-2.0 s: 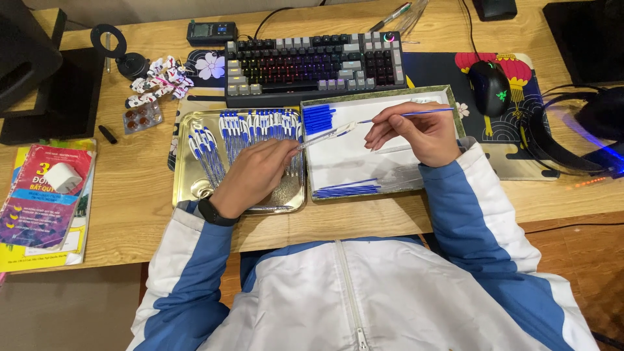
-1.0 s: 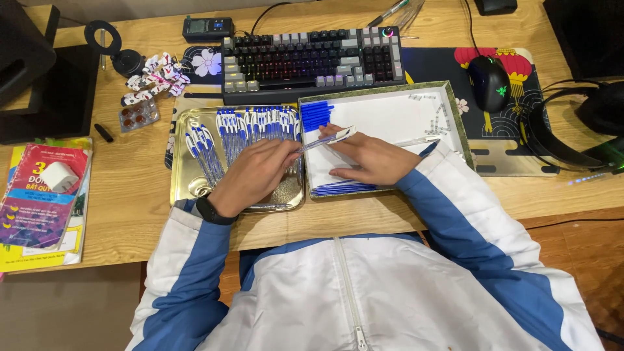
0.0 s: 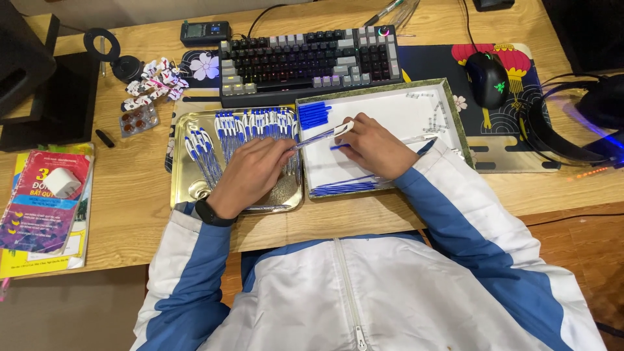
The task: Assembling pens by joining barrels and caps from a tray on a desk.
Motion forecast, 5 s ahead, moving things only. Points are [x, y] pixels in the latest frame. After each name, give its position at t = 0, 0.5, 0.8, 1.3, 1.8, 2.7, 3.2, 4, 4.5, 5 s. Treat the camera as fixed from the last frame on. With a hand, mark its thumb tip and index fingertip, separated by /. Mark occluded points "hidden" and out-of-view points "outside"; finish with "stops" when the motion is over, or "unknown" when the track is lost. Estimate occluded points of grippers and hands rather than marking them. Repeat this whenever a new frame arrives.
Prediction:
clear pen barrel with white clip: [324, 136] [325, 137] [324, 136] [323, 134] [323, 133] [326, 144] [327, 160] [332, 165] [328, 165] [334, 165]
blue pen plunger tube: [339, 147] [346, 151] [356, 140] [380, 104] [373, 113] [381, 120] [374, 149] [371, 165] hidden hidden
left hand: [290, 154]/[299, 147] [288, 154]/[299, 147] [288, 154]/[298, 145] [288, 155]/[301, 145] [286, 154]/[298, 144] [286, 167]/[302, 150] [290, 170]/[310, 160] [289, 166]/[308, 160] [290, 168]/[310, 159] [297, 175]/[313, 165]
right hand: [341, 149]/[340, 142] [341, 158]/[350, 151] [345, 142]/[341, 127] [380, 101]/[372, 102] [370, 112]/[367, 112] [369, 123]/[364, 130] [364, 157]/[347, 164] [383, 161]/[329, 162] [360, 161]/[332, 164] [337, 165]/[323, 162]

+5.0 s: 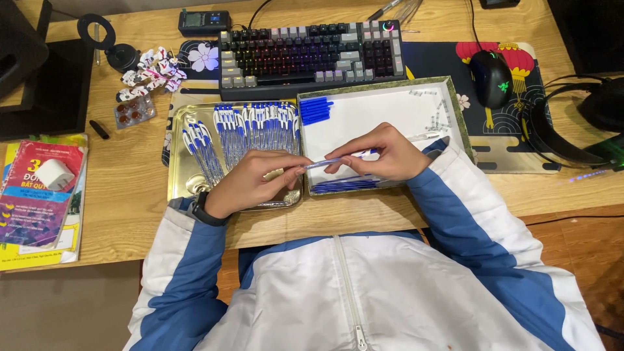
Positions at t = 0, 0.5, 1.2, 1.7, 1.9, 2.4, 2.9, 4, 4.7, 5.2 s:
clear pen barrel with white clip: [336, 161] [330, 160] [331, 177] [329, 162] [331, 157] [327, 149] [236, 110] [244, 116] stops
clear pen barrel with white clip: [421, 137] [421, 137] [421, 137] [421, 137] [421, 137] [421, 137] [421, 137] [393, 142] [360, 129] [324, 153]
left hand: [298, 171]/[314, 161] [302, 175]/[315, 161] [299, 171]/[315, 171] [298, 167]/[311, 164] [295, 163]/[309, 160] [297, 166]/[306, 163] [240, 140]/[232, 120] [255, 134]/[244, 116] [271, 139]/[279, 122] [300, 159]/[308, 140]
right hand: [340, 161]/[325, 158] [336, 161]/[320, 160] [358, 182]/[329, 183] [336, 167]/[327, 165] [337, 160]/[327, 160] [341, 149]/[325, 120] [389, 118]/[384, 103] [393, 146]/[391, 139] [365, 135]/[360, 126] [334, 159]/[330, 153]

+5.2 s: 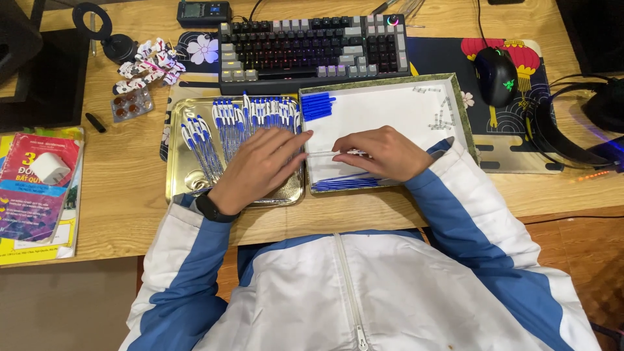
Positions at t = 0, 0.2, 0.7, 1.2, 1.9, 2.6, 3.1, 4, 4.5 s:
clear pen barrel with white clip: [333, 153] [329, 156] [331, 146] [340, 146] [340, 150] [338, 150] [342, 166] [335, 165] [318, 150]
left hand: [304, 156]/[312, 137] [308, 163]/[319, 143] [304, 157]/[310, 147] [306, 157]/[311, 148] [307, 161]/[310, 156] [308, 163]/[313, 154] [312, 173]/[320, 161] [312, 172]/[313, 163] [304, 162]/[313, 149]
right hand: [338, 157]/[335, 151] [335, 159]/[327, 153] [367, 126]/[359, 113] [428, 111]/[427, 90] [426, 112]/[431, 110] [358, 145]/[353, 133] [330, 174]/[329, 163] [327, 170]/[320, 162] [342, 152]/[336, 148]

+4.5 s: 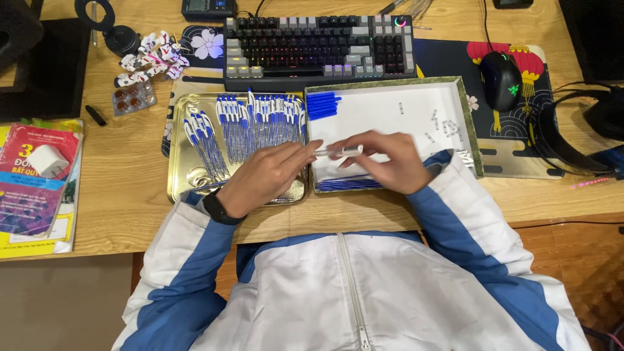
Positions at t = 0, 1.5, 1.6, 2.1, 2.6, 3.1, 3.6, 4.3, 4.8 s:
clear pen barrel with white clip: [335, 152] [333, 145] [334, 148] [335, 139] stops
thin blue ink refill: hidden hidden hidden hidden hidden [339, 167] [345, 160] [408, 128] [419, 118]
left hand: [309, 161]/[320, 149] [294, 152]/[315, 140] [296, 154]/[315, 142] [298, 152]/[314, 143] [296, 153]/[316, 143] [297, 154]/[315, 144] [296, 154]/[315, 143] [293, 153]/[314, 140] [287, 151]/[314, 137]
right hand: [349, 153]/[343, 148] [349, 151]/[347, 138] [348, 158]/[342, 141] [343, 180]/[336, 164] [346, 185]/[348, 182] [341, 172]/[336, 171] [353, 167]/[339, 171] [390, 131]/[378, 136] [408, 122]/[391, 124]

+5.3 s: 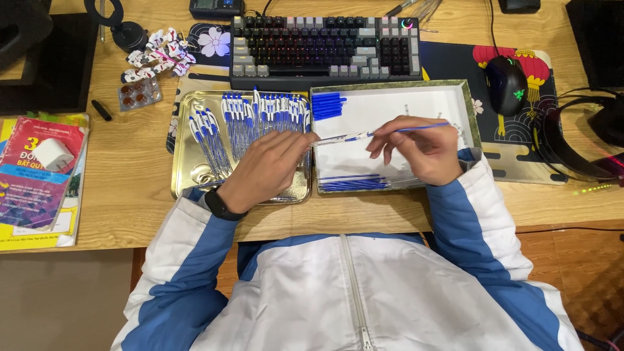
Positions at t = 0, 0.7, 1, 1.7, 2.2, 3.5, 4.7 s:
right hand: [387, 134]/[374, 135] [351, 160]/[339, 130] [343, 170]/[331, 132] [345, 166]/[329, 126] [341, 154]/[326, 127] [338, 148]/[331, 137] [337, 146]/[332, 146]

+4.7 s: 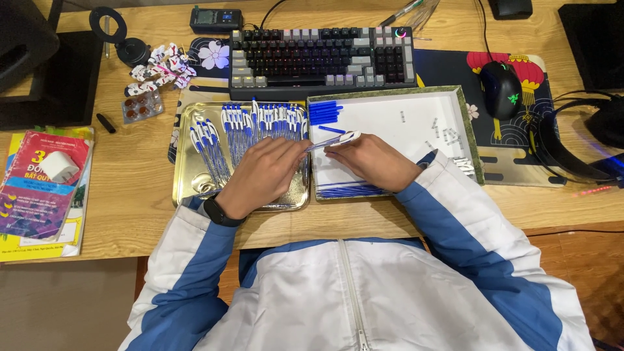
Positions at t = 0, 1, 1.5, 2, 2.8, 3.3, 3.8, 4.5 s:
clear pen barrel with white clip: [334, 141] [326, 134] [327, 136] [326, 138] [315, 146] [317, 152] [317, 156] [317, 162]
blue pen plunger tube: hidden [375, 115] [374, 118] [370, 124] [349, 144] [342, 150] [339, 155] [345, 161]
left hand: [299, 155]/[313, 146] [290, 150]/[310, 137] [285, 151]/[310, 139] [285, 153]/[310, 141] [292, 151]/[311, 136] [303, 157]/[314, 141] [305, 162]/[318, 148] [310, 166]/[320, 153]
right hand: [333, 154]/[329, 154] [374, 113]/[370, 106] [374, 115]/[367, 110] [369, 122]/[361, 120] [353, 151]/[332, 141] [349, 153]/[330, 144] [343, 159]/[323, 149] [354, 164]/[322, 157]

